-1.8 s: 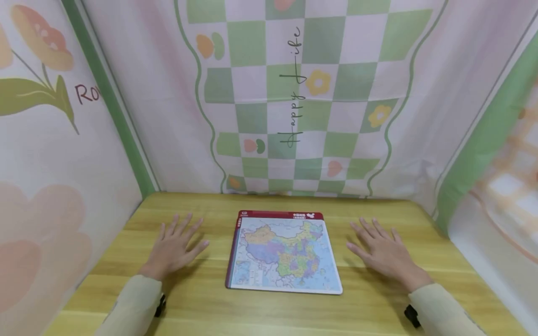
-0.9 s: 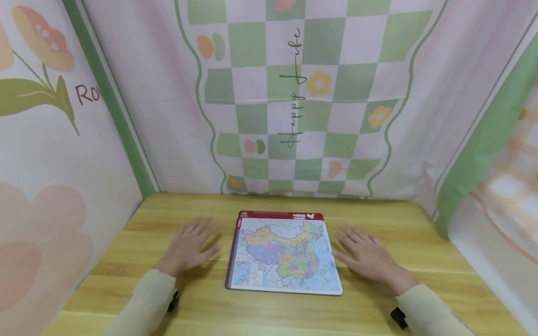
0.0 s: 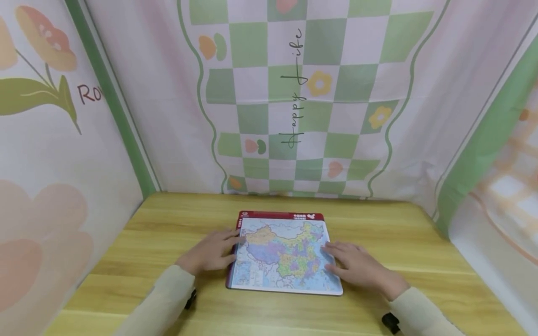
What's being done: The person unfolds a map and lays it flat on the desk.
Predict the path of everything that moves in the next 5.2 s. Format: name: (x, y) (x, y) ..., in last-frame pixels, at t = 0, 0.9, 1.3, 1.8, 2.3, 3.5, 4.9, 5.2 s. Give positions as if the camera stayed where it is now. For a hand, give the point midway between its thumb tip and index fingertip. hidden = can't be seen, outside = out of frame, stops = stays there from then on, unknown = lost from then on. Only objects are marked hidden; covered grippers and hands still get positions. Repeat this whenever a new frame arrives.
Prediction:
left hand: (252, 247) (257, 254) (258, 259) (260, 266) (265, 273) (255, 249) (249, 249) (249, 251)
right hand: (334, 257) (334, 257) (335, 251) (332, 243) (329, 238) (336, 252) (345, 261) (345, 259)

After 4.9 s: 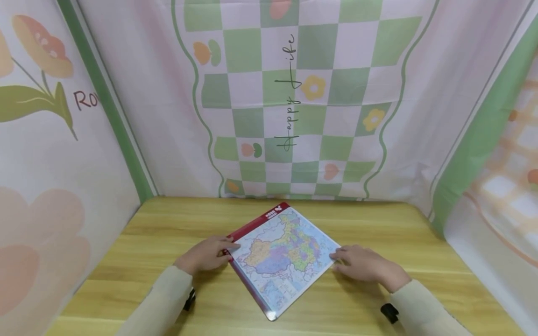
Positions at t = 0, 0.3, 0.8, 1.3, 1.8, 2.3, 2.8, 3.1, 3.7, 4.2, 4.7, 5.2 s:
left hand: (246, 252) (246, 254) (247, 259) (248, 265) (251, 271) (253, 273) (253, 255) (255, 247) (255, 250) (254, 255) stops
right hand: (342, 262) (342, 260) (340, 252) (339, 247) (336, 241) (336, 240) (336, 251) (334, 259) (333, 264) (332, 260) (332, 256) (333, 253)

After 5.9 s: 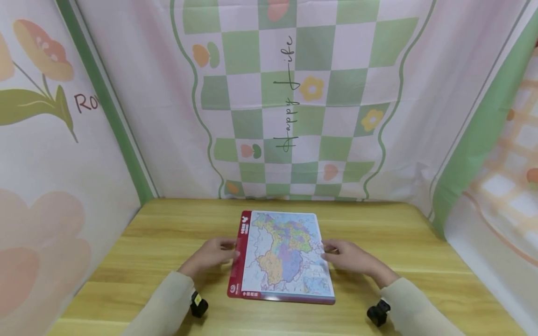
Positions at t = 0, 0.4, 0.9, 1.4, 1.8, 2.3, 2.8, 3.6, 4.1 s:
folding map with red border: (281, 256) (281, 256) (280, 255) (281, 255) (280, 253) (280, 251) (281, 248) (281, 244) (280, 243)
left hand: (251, 247) (250, 245) (248, 244) (249, 244) (249, 243) (246, 243) (241, 243) (230, 242) (222, 242)
right hand: (333, 248) (332, 247) (332, 246) (331, 244) (331, 240) (331, 236) (336, 231) (343, 226) (347, 226)

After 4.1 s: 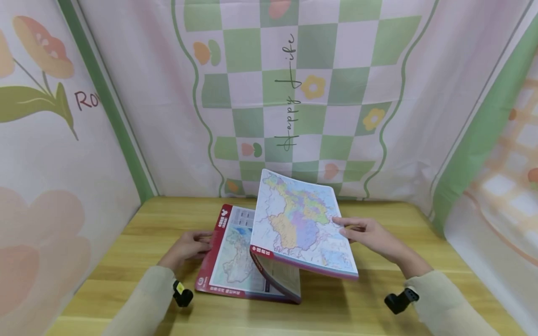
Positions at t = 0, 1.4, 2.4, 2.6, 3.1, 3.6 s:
left hand: (223, 240) (193, 234) (174, 231) (175, 233) (169, 233) (168, 237)
right hand: (348, 225) (381, 228) (400, 234) (407, 233) (410, 238) (406, 246)

